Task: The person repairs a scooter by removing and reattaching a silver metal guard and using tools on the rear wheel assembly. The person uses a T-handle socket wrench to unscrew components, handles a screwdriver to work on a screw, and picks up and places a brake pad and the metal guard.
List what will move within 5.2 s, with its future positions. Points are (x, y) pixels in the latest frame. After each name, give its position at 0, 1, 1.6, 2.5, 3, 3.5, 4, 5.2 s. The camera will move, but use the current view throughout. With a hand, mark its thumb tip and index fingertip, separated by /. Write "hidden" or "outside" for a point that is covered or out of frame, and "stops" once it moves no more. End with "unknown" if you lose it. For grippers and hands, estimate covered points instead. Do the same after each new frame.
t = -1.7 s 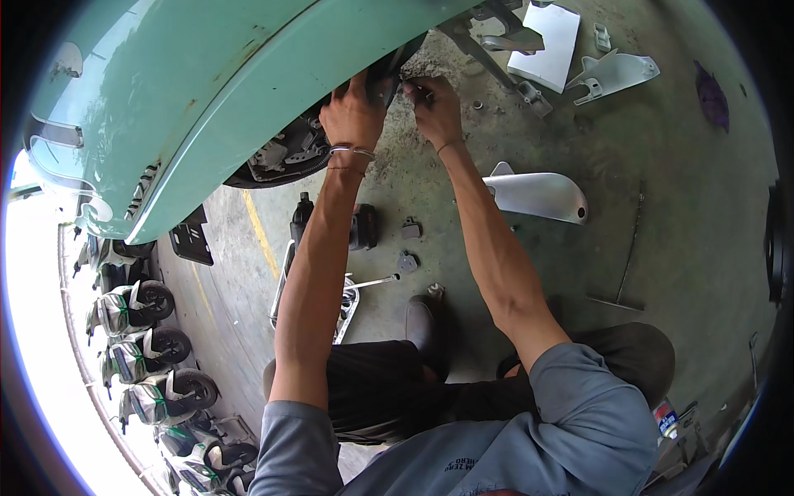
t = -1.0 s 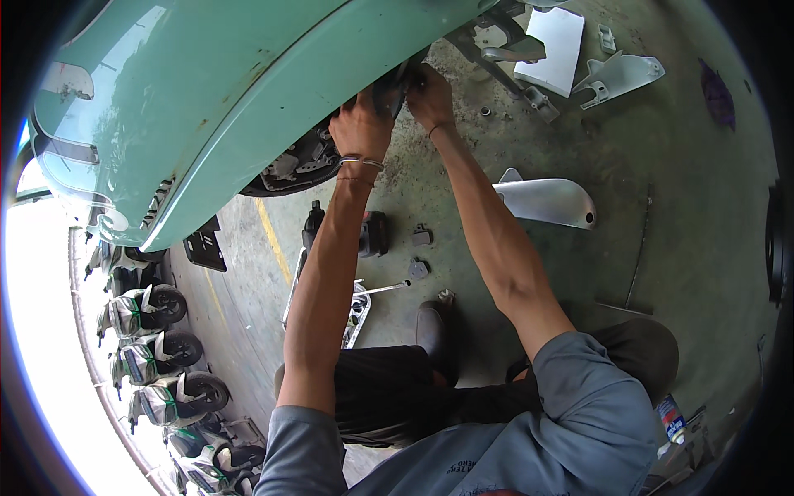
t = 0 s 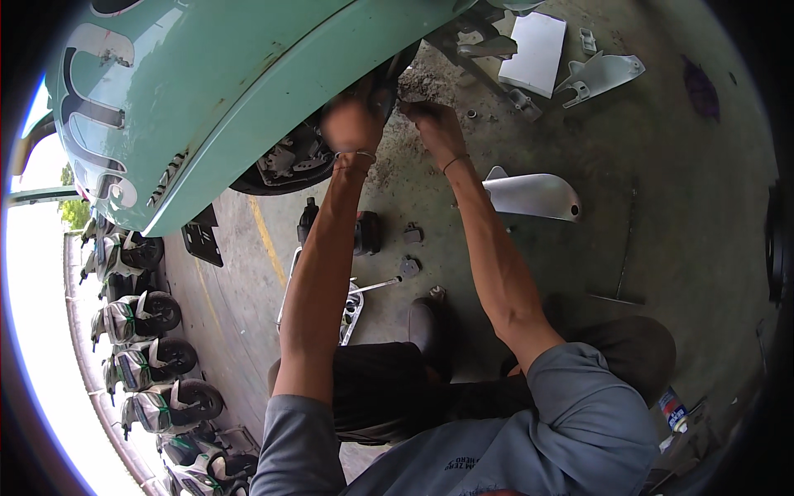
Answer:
dark-handled cutting pliers: hidden hidden hidden hidden (315, 272) (314, 265) (319, 268) (412, 159)
left hand: (383, 96)/(368, 77) (376, 97)/(371, 81) (378, 100)/(375, 82) (321, 306)/(314, 294) (336, 311)/(332, 312) (311, 273)/(301, 265) (308, 274)/(308, 261) (372, 177)/(367, 164)
right hand: (403, 111)/(402, 108) (403, 103)/(406, 100) (396, 98)/(396, 97) (427, 194)/(424, 201) (405, 242)/(412, 251) (407, 240)/(415, 247) (393, 248)/(404, 256) (422, 133)/(404, 145)

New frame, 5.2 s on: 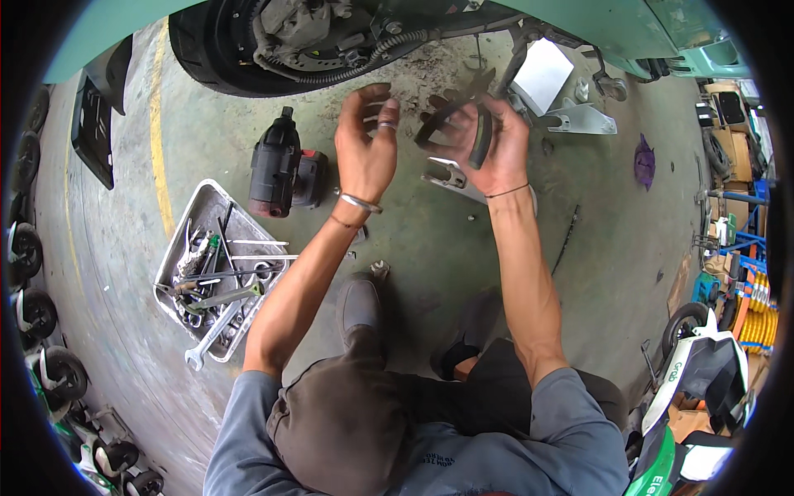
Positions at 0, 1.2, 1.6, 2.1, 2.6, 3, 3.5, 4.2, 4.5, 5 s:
silver metal guard: (462, 182) (462, 182) (462, 182) (462, 182) (462, 182) (480, 184) (451, 150) (444, 59) (430, 165) (430, 162)
dark-handled cutting pliers: (462, 118) (474, 76) (482, 76) (414, 223) (233, 244) (231, 257) stops
black zip tie: (479, 52) hidden hidden (377, 218) (401, 216) (420, 215) (404, 225) stops
small metal bolt: (471, 217) (471, 217) (471, 217) (471, 217) (471, 217) (471, 217) (471, 217) (471, 217) (471, 217) (455, 215)
left hand: (392, 114)/(391, 96) (482, 99)/(477, 85) (477, 100)/(478, 100) (381, 243)/(384, 244) (341, 300)/(349, 301) (413, 246)/(407, 227) (409, 157)/(388, 152) (355, 71)/(377, 80) (363, 173)/(375, 179) (350, 215)/(354, 218)
right hand: (487, 99)/(456, 98) (484, 56)/(450, 53) (476, 44)/(464, 50) (402, 208)/(402, 211) (241, 264)/(243, 225) (487, 212)/(497, 166) (495, 174)/(499, 130) (493, 75)/(495, 47) (478, 183)/(484, 149) (453, 221)/(457, 217)

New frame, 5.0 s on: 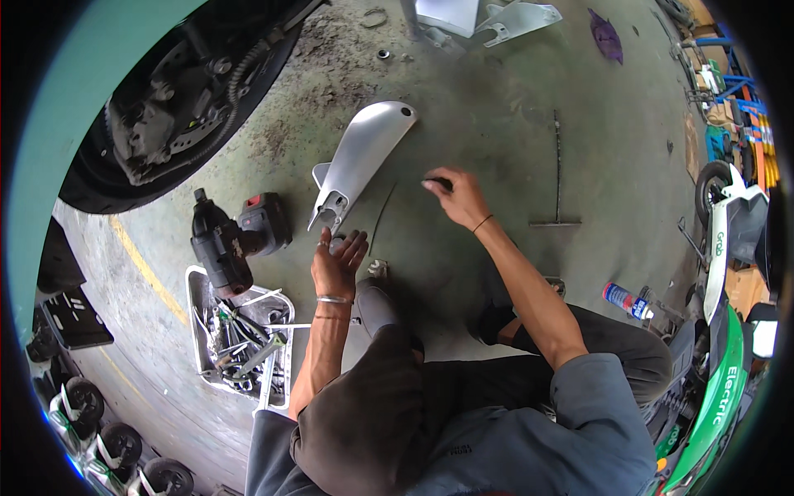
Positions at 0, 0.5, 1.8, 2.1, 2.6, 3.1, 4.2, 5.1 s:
silver metal guard: (361, 157) (361, 157) (361, 157) (361, 157) (361, 157) (361, 157) (337, 128) (356, 173)
T-handle socket wrench: (558, 174) (558, 174) (407, 216) (395, 223) (408, 215) (424, 204) (453, 177) (465, 188)
small metal bolt: (426, 184) (402, 214) (328, 163) (319, 165) (335, 154) (405, 114) (413, 101) hidden
left hand: (324, 233)/(333, 230) (402, 216)/(406, 212) (320, 172)/(329, 155) (310, 172)/(317, 156) (327, 155)/(336, 144) (396, 133)/(403, 96) (308, 145)/(308, 142) (318, 186)/(329, 181)
right hand: (428, 189)/(431, 182) (495, 173)/(509, 154) (457, 267)/(454, 249) (452, 266)/(447, 247) (469, 265)/(460, 257) (437, 250)/(428, 241) (478, 226)/(471, 217) (474, 121)/(480, 113)

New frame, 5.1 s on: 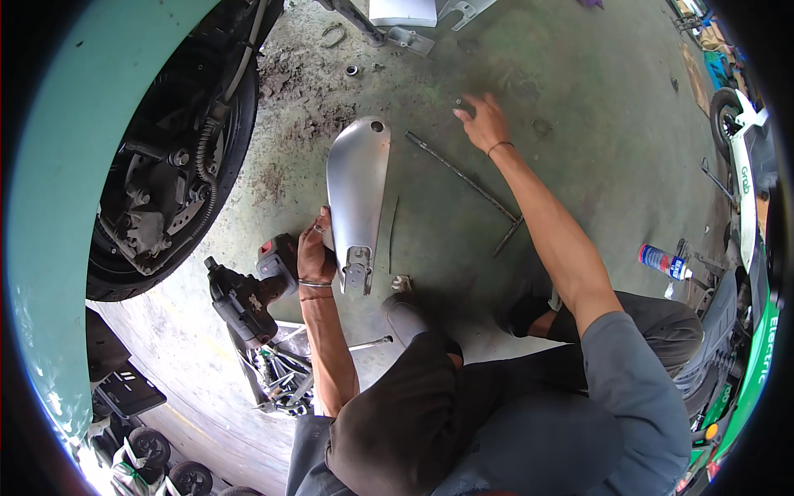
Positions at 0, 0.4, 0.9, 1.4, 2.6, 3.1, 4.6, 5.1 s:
silver metal guard: (357, 196) (376, 207) (378, 210) (357, 198) (366, 219) (408, 210) (444, 216) (432, 216)
T-handle socket wrench: (471, 182) (471, 182) (471, 182) (465, 173) (473, 177) (506, 186) (557, 157) (554, 137)
left hand: (323, 218)/(333, 209) (340, 228)/(350, 220) (340, 229)/(351, 226) (327, 229)/(342, 222) (339, 248)/(337, 242) (392, 281)/(366, 264) (433, 244)/(422, 242) (402, 253)/(408, 245)
right hand: (463, 112)/(468, 101) (411, 137)/(407, 126) (447, 147)/(448, 130) (489, 199)/(492, 189) (507, 195)/(493, 179) (521, 212)/(517, 200) (582, 162)/(582, 150) (590, 140)/(584, 132)

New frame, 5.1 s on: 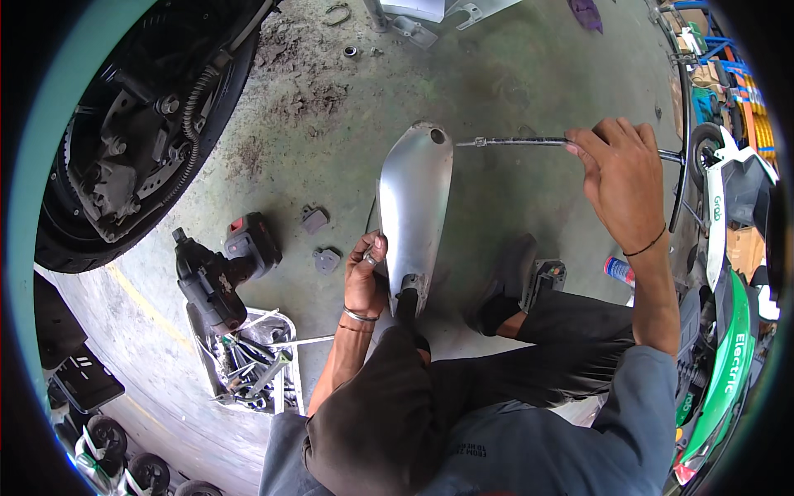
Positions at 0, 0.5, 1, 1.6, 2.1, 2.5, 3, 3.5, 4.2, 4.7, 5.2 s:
silver metal guard: (416, 207) (420, 210) (420, 202) (457, 195) (449, 189) (403, 120) (322, 37) (319, 29) (326, 36) (332, 5) (332, 5)
T-handle socket wrench: (552, 141) (537, 134) (537, 142) (555, 164) (547, 158) (505, 111) (444, 22) (450, 15) (448, 8) (440, 2) (475, 52)
small metal bolt: (463, 144) (446, 137) hidden hidden hidden hidden hidden hidden hidden hidden hidden
left hand: (380, 242)/(385, 235) (387, 242)/(386, 236) (407, 256)/(388, 244) (432, 260)/(403, 240) (434, 253)/(403, 233) (381, 192)/(347, 173) (302, 103)/(272, 92) (291, 90)/(264, 79) (263, 80)/(263, 78) (351, 64)/(359, 66) outside
right hand: (586, 148)/(581, 141) (562, 146)/(553, 136) (574, 144)/(577, 141) (563, 179)/(566, 168) (550, 170)/(556, 162) (512, 130)/(517, 124) (463, 39)/(462, 33) (467, 32)/(465, 24) (471, 24)/(471, 16) (452, 22)/(463, 6) (464, 25)/(470, 6)

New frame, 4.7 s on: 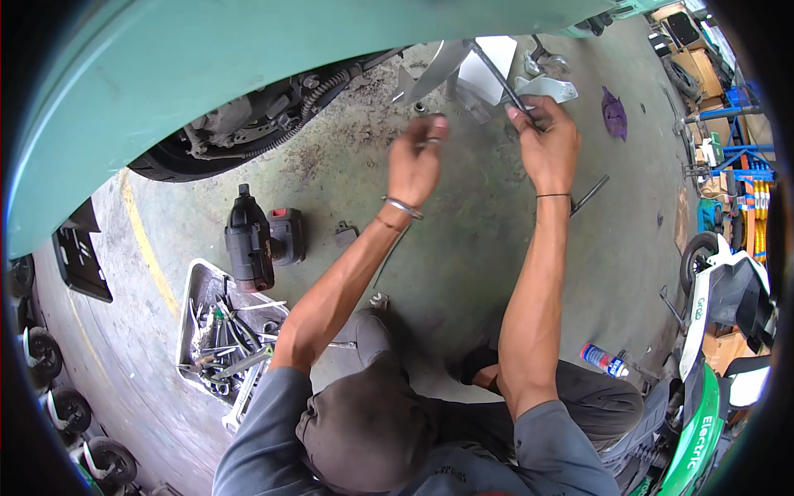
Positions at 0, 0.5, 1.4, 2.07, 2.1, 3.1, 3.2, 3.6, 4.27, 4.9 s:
T-handle socket wrench: (511, 94) (524, 138) (540, 133) (546, 138) (546, 139) (547, 138) (552, 137) (556, 131) (553, 136) (545, 136)
left hand: (437, 118)/(437, 122) (491, 72)/(495, 76) (534, 95)/(548, 119) (515, 65)/(532, 88) (515, 64)/(532, 88) (508, 52)/(521, 74) (509, 52)/(523, 74) (508, 47)/(516, 64) (509, 48)/(517, 64) (498, 44)/(508, 57)
right hand: (515, 112)/(525, 102) (524, 117)/(531, 103) (588, 209)/(593, 200) (573, 220)/(601, 193) (576, 219)/(603, 194) (579, 222)/(607, 199) (577, 222)/(607, 196) (590, 225)/(631, 210) (580, 215)/(598, 191) (580, 221)/(587, 196)

